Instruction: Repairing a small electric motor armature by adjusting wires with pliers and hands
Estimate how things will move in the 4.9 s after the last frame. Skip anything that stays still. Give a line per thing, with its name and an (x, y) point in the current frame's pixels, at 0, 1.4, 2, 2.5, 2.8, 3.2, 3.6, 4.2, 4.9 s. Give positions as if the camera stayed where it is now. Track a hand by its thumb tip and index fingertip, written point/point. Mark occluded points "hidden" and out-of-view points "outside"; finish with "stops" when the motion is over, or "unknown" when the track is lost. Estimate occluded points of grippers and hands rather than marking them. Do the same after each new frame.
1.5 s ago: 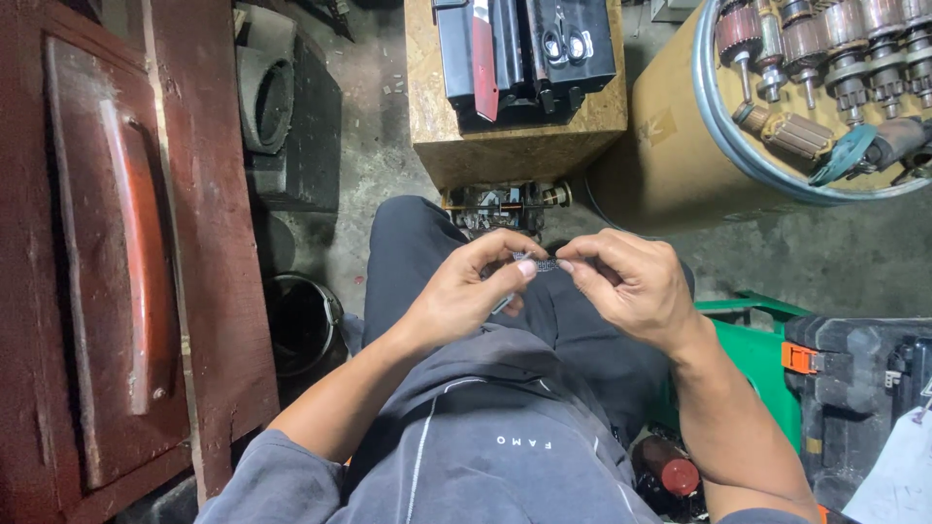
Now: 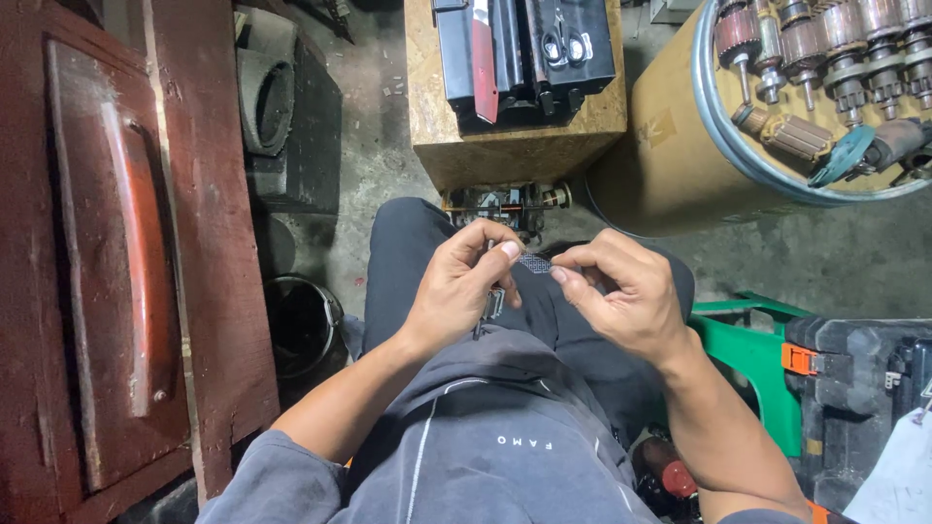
small motor armature with copper wire: (491, 295) (493, 297) (492, 296) (492, 297) (489, 295) (497, 305) (497, 305) (499, 310) (503, 315)
left hand: (512, 246)/(522, 251) (521, 258)/(526, 253) (522, 254)/(528, 254) (517, 249)/(524, 245) (510, 247)/(516, 242) (523, 257)/(523, 255) (521, 259)/(523, 256) (526, 267)/(525, 262) (527, 281)/(530, 285)
right hand: (557, 267)/(553, 264) (549, 271)/(552, 237) (562, 264)/(542, 262) (569, 253)/(557, 247) (570, 263)/(561, 258) (546, 265)/(543, 260) (538, 267)/(541, 268) (536, 266)/(541, 270) (551, 253)/(542, 264)

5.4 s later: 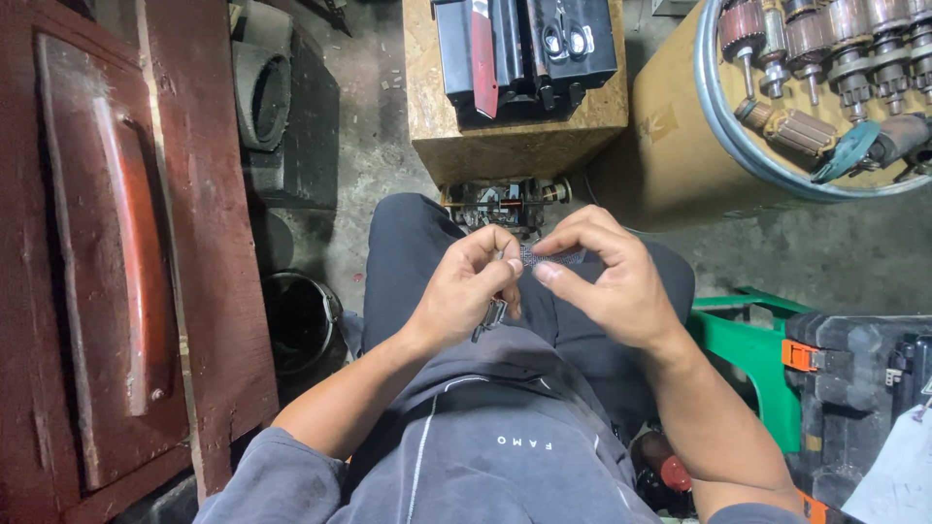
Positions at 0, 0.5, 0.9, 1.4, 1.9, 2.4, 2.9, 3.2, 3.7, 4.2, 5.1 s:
left hand: (520, 266)/(521, 269) (518, 267)/(521, 272) (518, 258)/(520, 265) (510, 247)/(512, 255) (516, 251)/(518, 256) (518, 248)/(520, 250) (517, 270)/(519, 266) (521, 274)/(522, 279) (524, 262)/(521, 270) (521, 253)/(523, 261) (527, 265)/(528, 255)
right hand: (534, 273)/(539, 252) (552, 266)/(552, 253) (552, 264)/(561, 242) (576, 256)/(578, 243) (536, 262)/(535, 247) (528, 266)/(530, 257) (532, 262)/(538, 268) (540, 253)/(537, 267) (550, 274)/(544, 261) (549, 267)/(554, 237) (556, 258)/(565, 245)

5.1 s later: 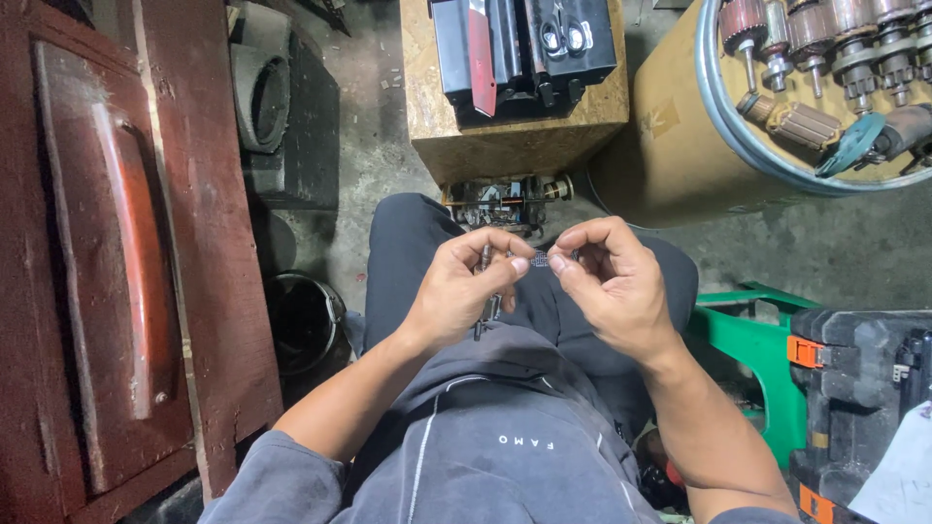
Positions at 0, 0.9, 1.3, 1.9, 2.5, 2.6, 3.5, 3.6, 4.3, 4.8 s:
small motor armature with copper wire: (489, 301) (486, 298) (489, 302) (489, 296) (486, 302) (484, 299) (485, 296) (486, 296) (511, 283) (508, 274)
left hand: (526, 265)/(527, 255) (517, 249)/(519, 248) (521, 259)/(525, 260) (513, 245)/(517, 246) (516, 250)/(519, 251) (512, 247)/(514, 246) (505, 240)/(508, 237) (514, 245)/(515, 242) (518, 294)/(525, 230) (530, 298)/(501, 230)
right hand: (555, 258)/(564, 245) (549, 270)/(561, 244) (550, 240)/(558, 221) (535, 276)/(549, 250) (535, 266)/(542, 239) (532, 280)/(541, 250) (555, 277)/(566, 242) (566, 263)/(577, 234) (599, 244)/(610, 232) (589, 268)/(602, 237)

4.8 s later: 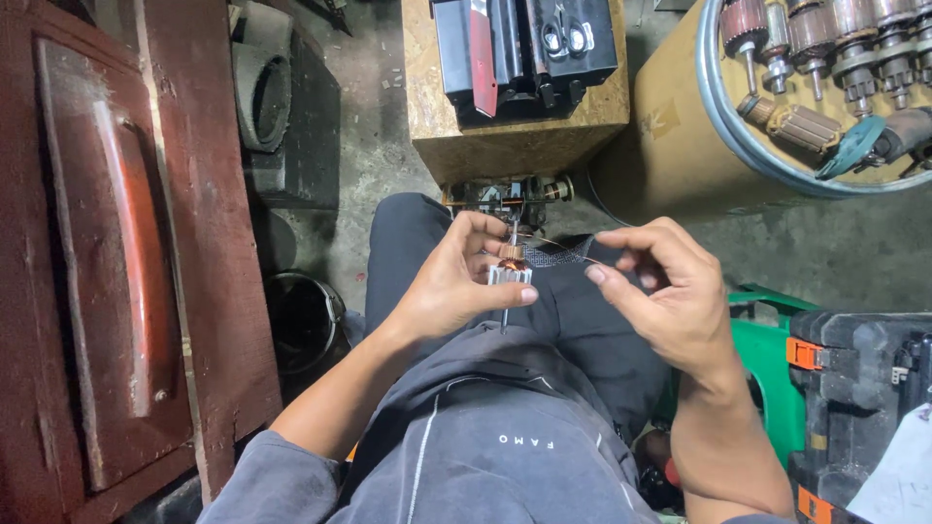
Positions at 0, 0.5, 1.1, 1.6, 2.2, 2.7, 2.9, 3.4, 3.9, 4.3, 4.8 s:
small motor armature with copper wire: (510, 275) (515, 298) (502, 277) (498, 264) (516, 295) (487, 266) (486, 265) (509, 271) (509, 258) (504, 260) (496, 271)
left hand: (531, 299)/(503, 231) (536, 333)/(525, 267) (497, 273)/(518, 247) (488, 248)/(515, 229) (519, 292)/(541, 270) (474, 246)/(514, 233) (471, 247)/(509, 226) (503, 257)/(519, 231) (517, 271)/(511, 223) (522, 271)/(516, 232) (517, 265)/(518, 249)
right hand: (591, 269)/(603, 238) (570, 191)/(567, 189) (603, 213)/(601, 209) (604, 264)/(601, 257) (596, 176)/(589, 170) (613, 217)/(609, 209) (616, 217)/(612, 207) (540, 265)/(538, 249) (564, 255)/(561, 249) (568, 241)/(564, 235) (575, 265)/(571, 264)

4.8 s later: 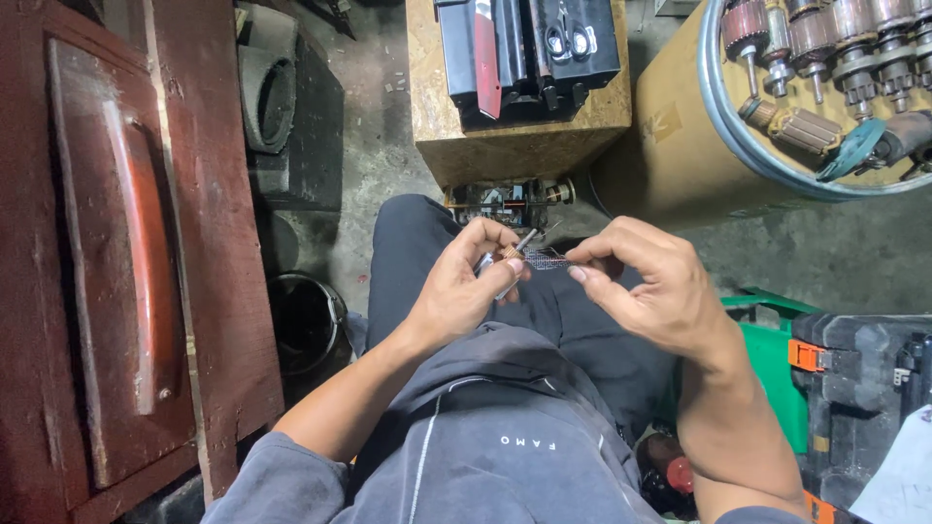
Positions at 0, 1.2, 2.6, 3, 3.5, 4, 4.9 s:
small motor armature with copper wire: (498, 271) (494, 272) (490, 269) (490, 280) (492, 281) (495, 284) (496, 292)
left hand: (518, 264)/(520, 249) (515, 276)/(520, 269) (504, 262)/(511, 253) (510, 273)/(516, 264) (513, 272)/(519, 265) (516, 279)/(521, 272) (523, 286)/(527, 283)
right hand: (577, 265)/(573, 263) (584, 251)/(582, 231) (553, 283)/(549, 287) (548, 284)/(540, 287) (549, 290)/(543, 293) (553, 284)/(555, 292) (552, 242)/(552, 249)

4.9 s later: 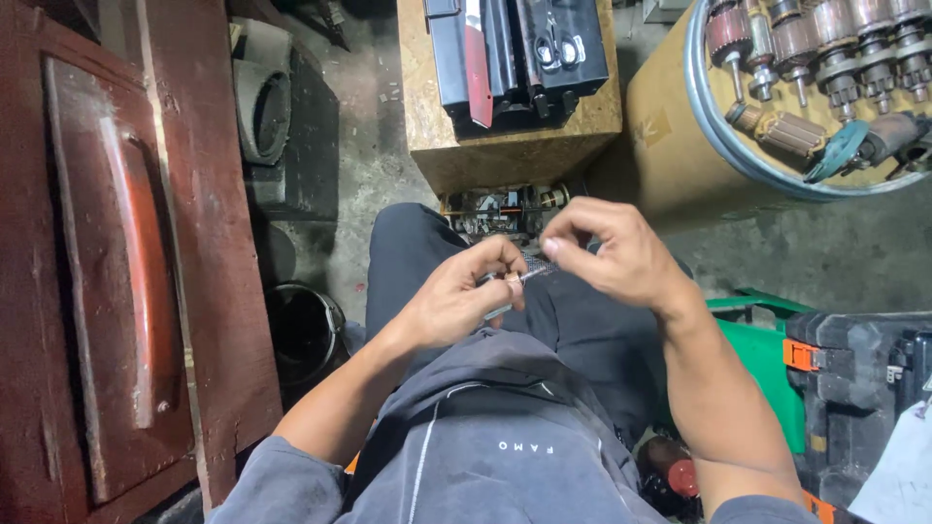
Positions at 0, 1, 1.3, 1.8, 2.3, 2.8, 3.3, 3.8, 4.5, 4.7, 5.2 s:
small motor armature with copper wire: (492, 293) (479, 294) (475, 284) (457, 267) (464, 234) (458, 235) (448, 221) (472, 244) (491, 255) (498, 261) (506, 264)
left hand: (519, 287)/(523, 283) (499, 274)/(514, 266) (492, 260)/(513, 255) (467, 240)/(491, 231) (471, 199)/(507, 189) (467, 201)/(503, 191) (453, 188)/(479, 174) (469, 205)/(495, 200) (510, 272)/(515, 220) (506, 270)/(516, 228) (520, 271)/(524, 242)
right hand: (547, 243)/(547, 250) (550, 218)/(546, 213) (563, 217)/(561, 206) (567, 207)/(563, 190) (529, 249)/(528, 212) (532, 218)/(535, 206) (621, 180)/(625, 176) (612, 237)/(609, 231) (545, 253)/(538, 230) (535, 256)/(525, 247) (534, 247)/(522, 242)

